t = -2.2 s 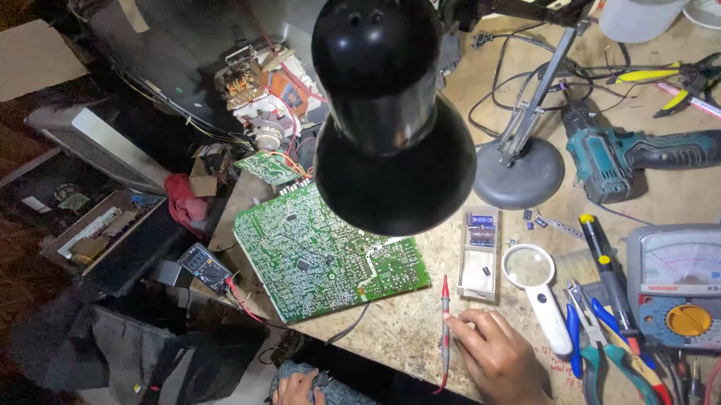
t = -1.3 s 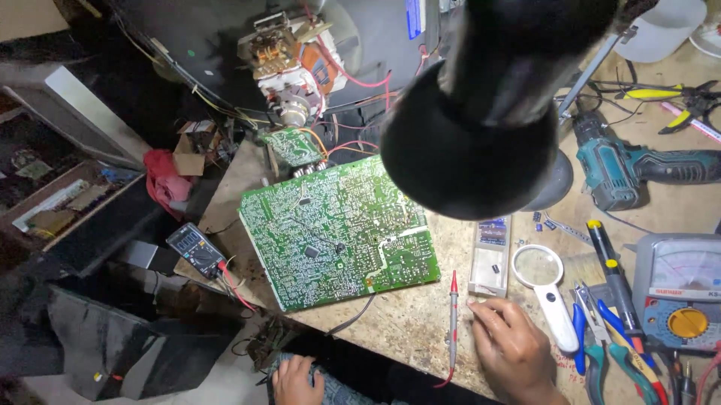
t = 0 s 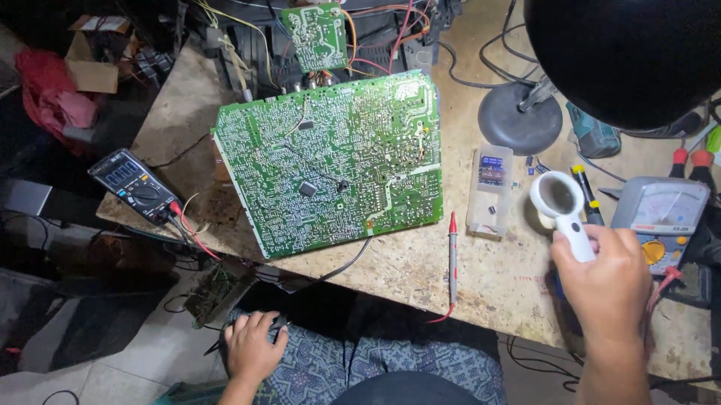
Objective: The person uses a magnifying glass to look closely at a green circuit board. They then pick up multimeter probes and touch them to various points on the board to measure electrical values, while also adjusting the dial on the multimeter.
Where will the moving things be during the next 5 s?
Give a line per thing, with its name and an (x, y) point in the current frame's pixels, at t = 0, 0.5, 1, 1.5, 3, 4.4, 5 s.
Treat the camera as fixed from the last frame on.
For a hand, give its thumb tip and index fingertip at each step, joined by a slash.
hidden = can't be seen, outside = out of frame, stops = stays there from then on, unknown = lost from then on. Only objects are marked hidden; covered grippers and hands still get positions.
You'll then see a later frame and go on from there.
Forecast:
white magnifying glass: (567, 218) (409, 148) (400, 171) (407, 175) stops
left hand: (285, 328)/(277, 315) (283, 314)/(277, 310) (278, 312)/(275, 310) stops
right hand: (562, 240)/(580, 233) (414, 174)/(432, 145) (404, 188)/(426, 161) (410, 192)/(433, 164) stops

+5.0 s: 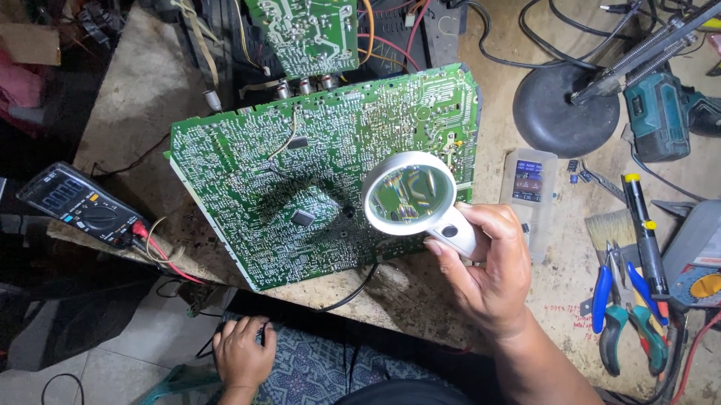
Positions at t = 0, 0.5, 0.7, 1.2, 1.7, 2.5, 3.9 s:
white magnifying glass: (426, 206) (425, 206) (428, 206) (430, 206) (432, 204) (438, 202) (442, 210)

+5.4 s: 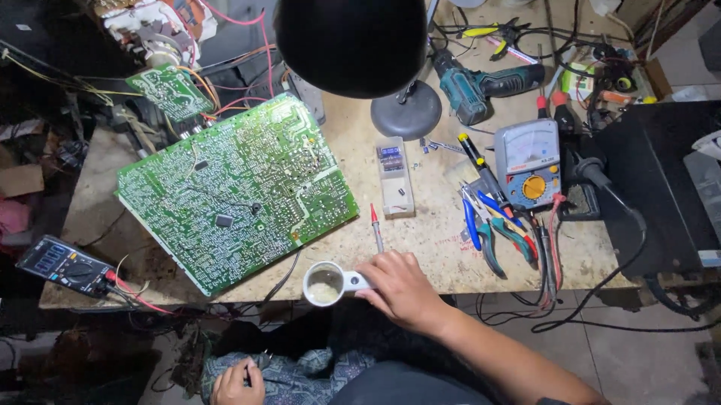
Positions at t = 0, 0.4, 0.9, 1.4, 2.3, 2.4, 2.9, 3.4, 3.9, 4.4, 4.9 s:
white magnifying glass: (340, 282) (321, 277) stops
analog multimeter with yellow dial: (530, 164) (530, 164) (530, 164) (517, 167) (434, 186) (434, 186) (435, 178) (424, 176) stops
pair of worn grey test probes: hidden hidden hidden hidden (560, 252) (560, 252) (560, 252) (562, 259) (563, 265) (634, 354) (484, 353)
right hand: (358, 295)/(355, 272) (352, 279)/(353, 263) (410, 262)/(408, 260) (495, 162)/(539, 117) (411, 170)/(441, 136) (411, 168)/(441, 134) (411, 160)/(441, 126) (519, 229)/(522, 209) (549, 297)/(531, 285) (594, 346)/(578, 327) (473, 386)/(451, 322)

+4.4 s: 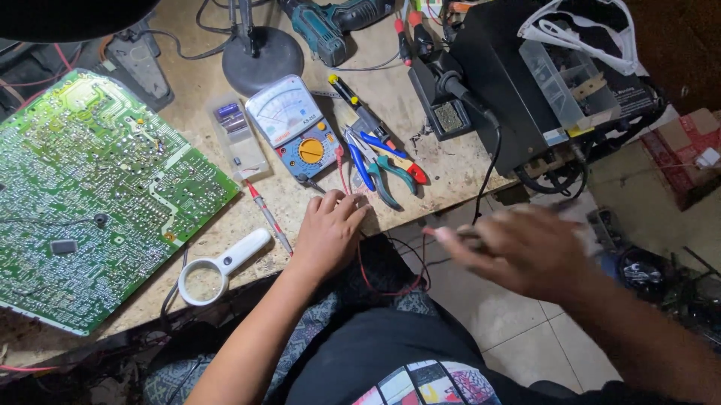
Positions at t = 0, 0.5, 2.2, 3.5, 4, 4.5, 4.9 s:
white magnifying glass: (223, 268) (223, 268) (223, 268) (223, 268) (223, 268) (223, 268) (206, 278)
grey test probe with red tip: (269, 218) (269, 218) (269, 218) (272, 206) (295, 223) (246, 222) (234, 261)
pair of worn grey test probes: (501, 237) (367, 285) (396, 147) (390, 145) stops
left hand: (354, 225)/(367, 205) (320, 280)/(301, 246) outside (135, 404)/(132, 400) (148, 394)/(146, 389) (142, 379)/(135, 377) (206, 328)/(228, 325)
right hand: (473, 243)/(454, 231) (366, 319)/(331, 267) (384, 144)/(377, 133) (278, 219)/(277, 212) (314, 231)/(294, 231) (237, 244)/(218, 230) (218, 282)/(223, 273)

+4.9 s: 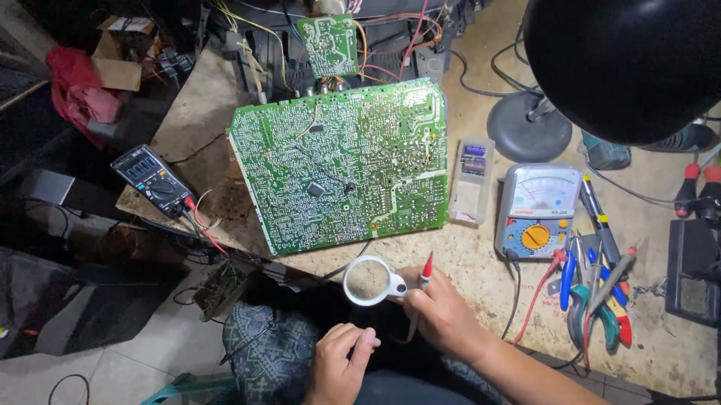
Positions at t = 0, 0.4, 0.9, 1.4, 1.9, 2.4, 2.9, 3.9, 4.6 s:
white magnifying glass: (383, 283) (277, 270) (342, 191) (366, 165) (366, 162) (367, 170) (374, 167) (378, 164) (380, 163)
grey test probe with red tip: (421, 292) (400, 287) (433, 163) (440, 192) (434, 187) (456, 191) (453, 192) (448, 180) (453, 176)
left hand: (370, 331)/(379, 338) (300, 287)/(301, 261) (344, 207)/(318, 186) (356, 169)/(342, 141) (354, 166)/(340, 141) (355, 174)/(340, 149) (361, 170)/(346, 144) stops
right hand: (400, 300)/(408, 297) (371, 294)/(373, 281) (422, 156)/(428, 140) (425, 168)/(425, 162) (418, 165)/(424, 157) (435, 165)/(435, 162) (430, 166)/(429, 165) (429, 156)/(431, 153) (428, 154)/(431, 150)

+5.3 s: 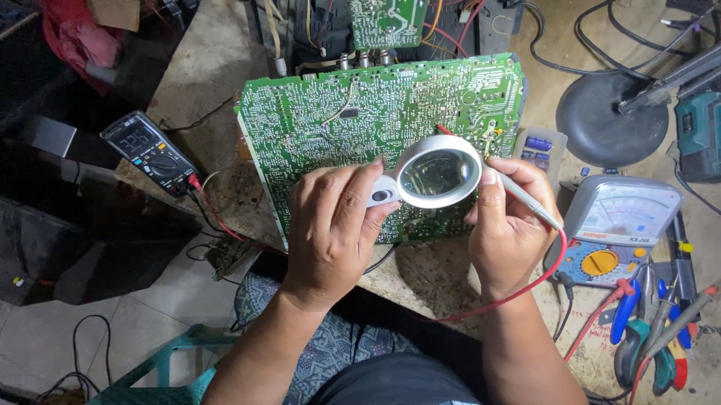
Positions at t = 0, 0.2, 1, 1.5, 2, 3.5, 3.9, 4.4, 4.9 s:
white magnifying glass: (417, 179) (414, 183) (250, 241) (257, 222) (257, 224) (261, 239) stops
grey test probe with red tip: (505, 181) (503, 182) (495, 191) (490, 191) (487, 192) outside outside hidden hidden
pair of worn grey test probes: (677, 321) (677, 321) (677, 321) (677, 321) (677, 321) (677, 321) (691, 326) (696, 293) (684, 283)
left hand: (394, 201)/(378, 163) (390, 206)/(373, 168) (254, 257)/(234, 242) (264, 239)/(247, 224) (267, 243)/(246, 226) (452, 360)/(453, 344) (577, 315)/(569, 287) (592, 291)/(563, 251) (589, 295)/(559, 253)
right hand: (491, 171)/(492, 164) (490, 171)/(491, 164) (492, 172)/(493, 165) (492, 171)/(493, 164) (491, 172)/(490, 164) (548, 323)/(553, 296) (665, 328)/(714, 313) (675, 306)/(696, 284) (644, 292)/(685, 278)

